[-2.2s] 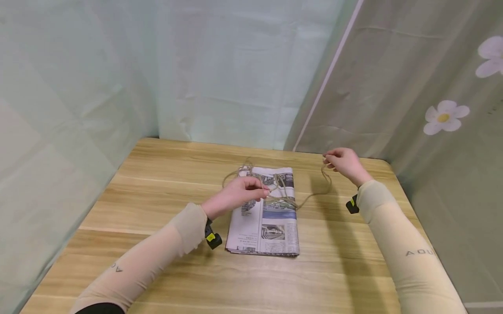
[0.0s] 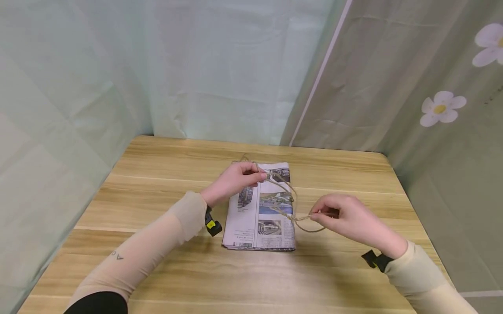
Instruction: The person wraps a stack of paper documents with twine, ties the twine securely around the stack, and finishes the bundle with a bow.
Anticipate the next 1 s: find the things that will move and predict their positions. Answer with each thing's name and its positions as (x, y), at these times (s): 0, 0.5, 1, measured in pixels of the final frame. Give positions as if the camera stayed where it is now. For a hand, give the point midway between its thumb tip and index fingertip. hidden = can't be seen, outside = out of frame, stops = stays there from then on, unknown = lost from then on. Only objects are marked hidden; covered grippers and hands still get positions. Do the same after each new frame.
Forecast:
right hand: (304, 218) (283, 209) (282, 202)

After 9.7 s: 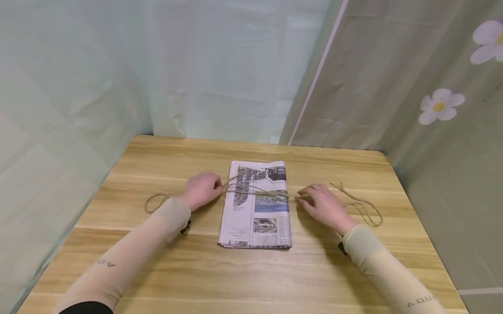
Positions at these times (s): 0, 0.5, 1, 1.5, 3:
right hand: (293, 197) (286, 197) (282, 196) (285, 195) (257, 170)

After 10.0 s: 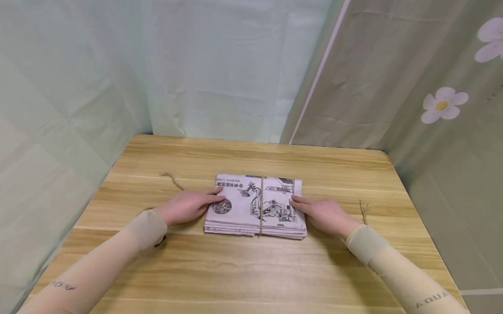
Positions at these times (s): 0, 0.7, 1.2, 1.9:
left hand: (208, 200) (162, 195) (174, 204) (176, 157)
right hand: (289, 207) (294, 203) (277, 205) (278, 199)

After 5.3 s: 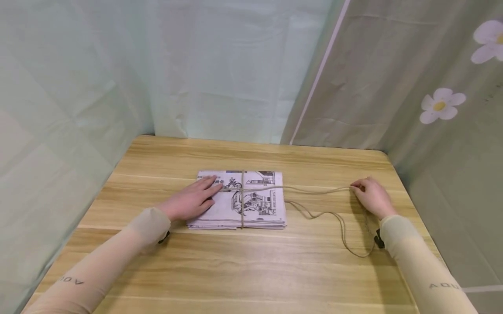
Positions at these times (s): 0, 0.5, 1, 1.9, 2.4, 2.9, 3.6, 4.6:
length of jute twine: (245, 190) (245, 190) (261, 188) (261, 188) (275, 191) (272, 188) (262, 187) (262, 186)
left hand: (209, 193) (213, 190) (248, 204) (263, 207) (269, 192) (255, 191) (212, 164) (225, 174)
right hand: (344, 187) (358, 188) (360, 221) (355, 197) (294, 193) (280, 189) (303, 186) (296, 188)

